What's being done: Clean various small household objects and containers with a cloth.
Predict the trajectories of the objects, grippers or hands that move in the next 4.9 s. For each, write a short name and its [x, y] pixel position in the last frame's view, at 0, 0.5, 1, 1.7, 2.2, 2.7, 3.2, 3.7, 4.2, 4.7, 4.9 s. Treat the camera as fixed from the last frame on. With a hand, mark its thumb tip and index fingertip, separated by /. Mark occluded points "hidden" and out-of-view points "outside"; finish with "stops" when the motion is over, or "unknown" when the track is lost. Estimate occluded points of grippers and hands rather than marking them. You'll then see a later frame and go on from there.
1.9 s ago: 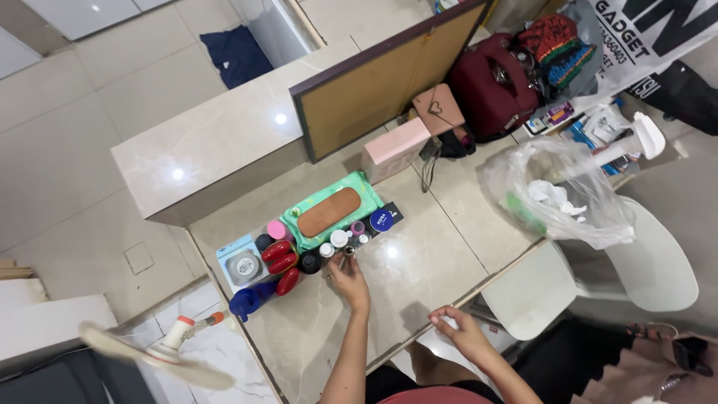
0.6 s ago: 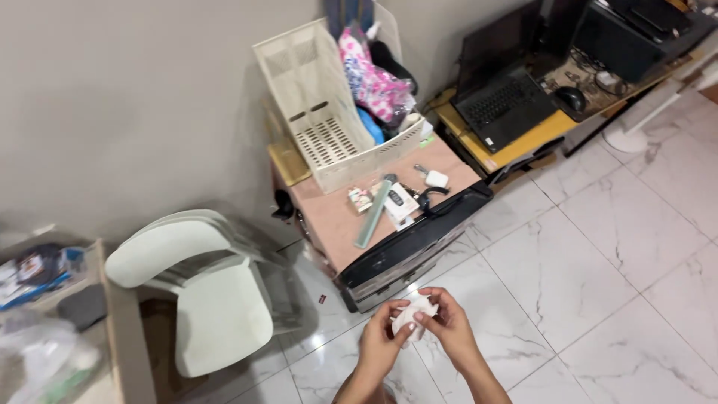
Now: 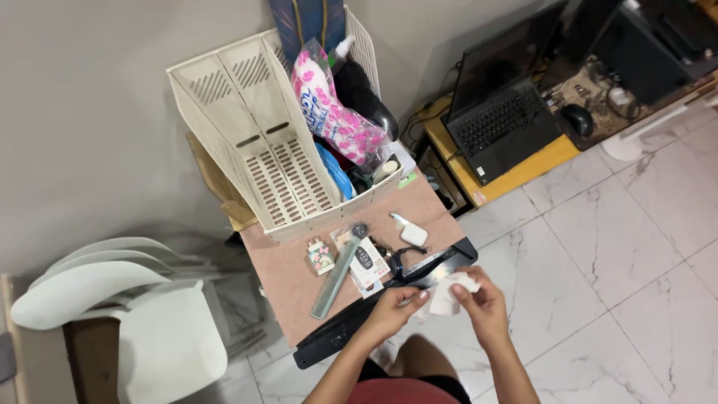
white wet wipe: [449, 293] [472, 230] [466, 206] [417, 226] [418, 238] [446, 254] [444, 260] [437, 259] [442, 263] [454, 255] [438, 272]
white earbuds case: [414, 235] [414, 235] [431, 225] [432, 235] [439, 242] [445, 250] [452, 258] [448, 260] [443, 262] [439, 264] [430, 264]
left hand: [425, 299]/[425, 305] [413, 250]/[408, 235] [440, 233]/[420, 209] [443, 240]/[424, 208] [430, 246]/[417, 207] [438, 253]/[410, 224] [440, 258]/[406, 221] [438, 276]/[414, 226] [444, 273]/[415, 224] [425, 261]/[389, 225] [425, 266]/[389, 228]
right hand: [454, 289]/[452, 285] [481, 220]/[472, 221] [492, 210]/[471, 214] [433, 225]/[423, 223] [421, 243]/[413, 232] [448, 239]/[424, 234] [455, 235]/[430, 243] [446, 231]/[431, 252] [440, 254]/[427, 243] [468, 226]/[428, 240] [448, 261]/[416, 246]

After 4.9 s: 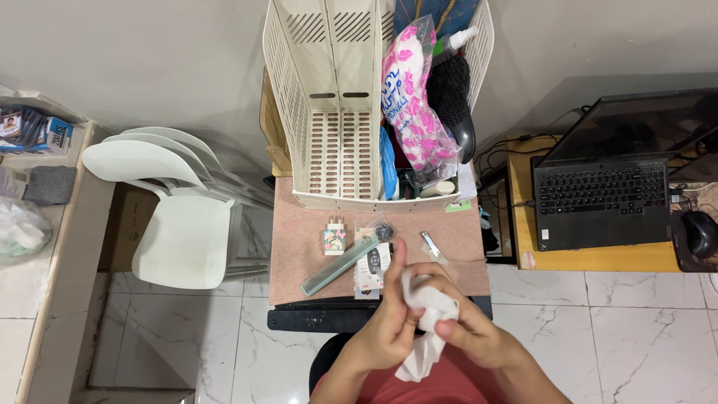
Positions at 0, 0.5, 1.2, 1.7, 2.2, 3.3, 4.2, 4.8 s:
white wet wipe: [429, 323] [455, 282] [404, 299] [403, 314] [417, 319] [414, 304] [427, 288] [477, 289]
white earbuds case: [423, 311] [398, 299] [389, 305] [396, 313] [404, 322] [372, 306] [377, 289] [395, 303]
left hand: [418, 308]/[400, 252] [397, 288]/[400, 246] [374, 307]/[396, 288] [379, 317]/[403, 266] [384, 334]/[414, 287] [344, 300]/[380, 278] [348, 275]/[393, 259] [367, 277]/[403, 257]
right hand: [444, 319]/[421, 282] [479, 256]/[436, 249] [396, 320]/[399, 275] [409, 312]/[397, 289] [419, 307]/[402, 307] [450, 305]/[401, 283] [461, 268]/[427, 253] [523, 303]/[493, 274]

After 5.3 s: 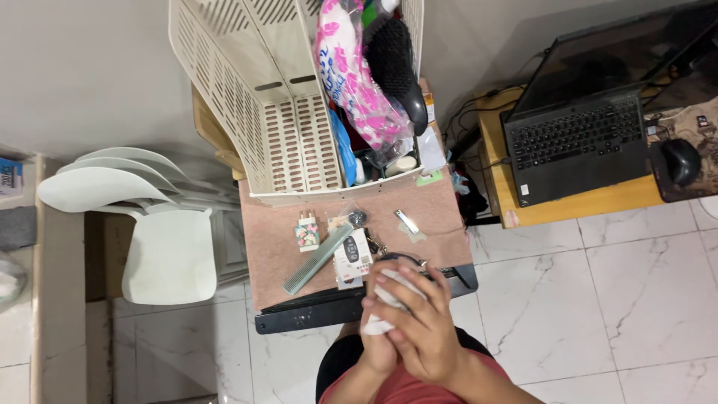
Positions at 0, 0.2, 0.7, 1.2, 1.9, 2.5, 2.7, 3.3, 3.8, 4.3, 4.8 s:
white wet wipe: [388, 299] [405, 303] [337, 331] outside outside outside outside outside outside outside [321, 399]
left hand: [380, 285]/[394, 269] [399, 306]/[390, 275] [348, 360]/[294, 333] outside outside outside outside outside outside outside [280, 365]/[289, 348]
right hand: [405, 326]/[385, 300] [413, 299]/[389, 280] [323, 306]/[312, 316] outside outside outside outside outside outside outside/[153, 395] [335, 388]/[334, 373]

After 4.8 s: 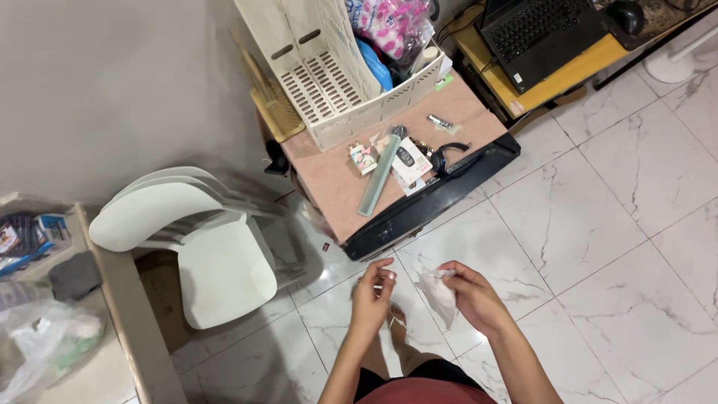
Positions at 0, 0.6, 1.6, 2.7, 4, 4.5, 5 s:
white wet wipe: [439, 295] [471, 222] [417, 238] outside hidden hidden hidden
pale green comb: [379, 175] [382, 163] [340, 280] outside outside outside outside
left hand: [392, 277]/[392, 263] [386, 195]/[366, 175] [365, 291]/[355, 286] outside outside outside outside
right hand: [447, 280]/[439, 269] [490, 207]/[481, 202] [407, 220]/[399, 222] outside unknown

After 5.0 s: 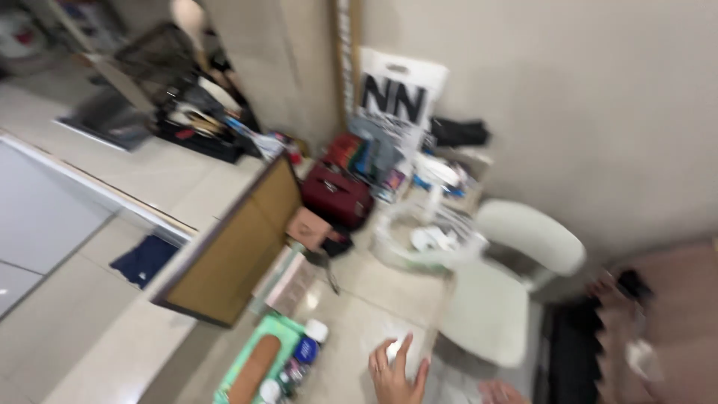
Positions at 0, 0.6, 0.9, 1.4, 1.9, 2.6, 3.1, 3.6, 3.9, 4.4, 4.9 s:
left hand: [424, 357]/[405, 333] outside outside outside outside outside outside outside outside outside outside

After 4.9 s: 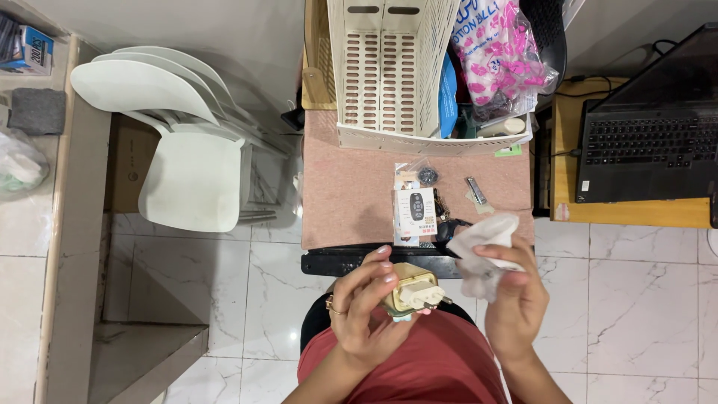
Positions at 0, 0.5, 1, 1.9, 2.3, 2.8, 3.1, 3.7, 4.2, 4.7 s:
white wet wipe: [486, 254] [450, 300] [497, 275] [483, 319] [472, 303] [471, 296] [513, 241] [437, 241] [454, 256] [450, 266]
decorated charger plug: [412, 292] [426, 285] [430, 298] [460, 330] [460, 315] [436, 294] [442, 278] [435, 260] [441, 267] [441, 277]
left hand: [426, 299]/[392, 274] [431, 301]/[402, 272] [445, 318]/[415, 266] [460, 358]/[447, 281] [462, 339]/[444, 269] [442, 314]/[426, 257] [444, 299]/[428, 240] [436, 278]/[420, 237] [425, 287]/[418, 244] [420, 291]/[422, 245]
right hand: [516, 276]/[481, 255] [426, 329]/[434, 328] [518, 280]/[520, 284] [505, 364]/[491, 327] [477, 297]/[484, 293] [463, 290]/[456, 282] [527, 232]/[511, 232] [447, 238]/[430, 234] [474, 225]/[448, 221] [474, 244]/[431, 258]

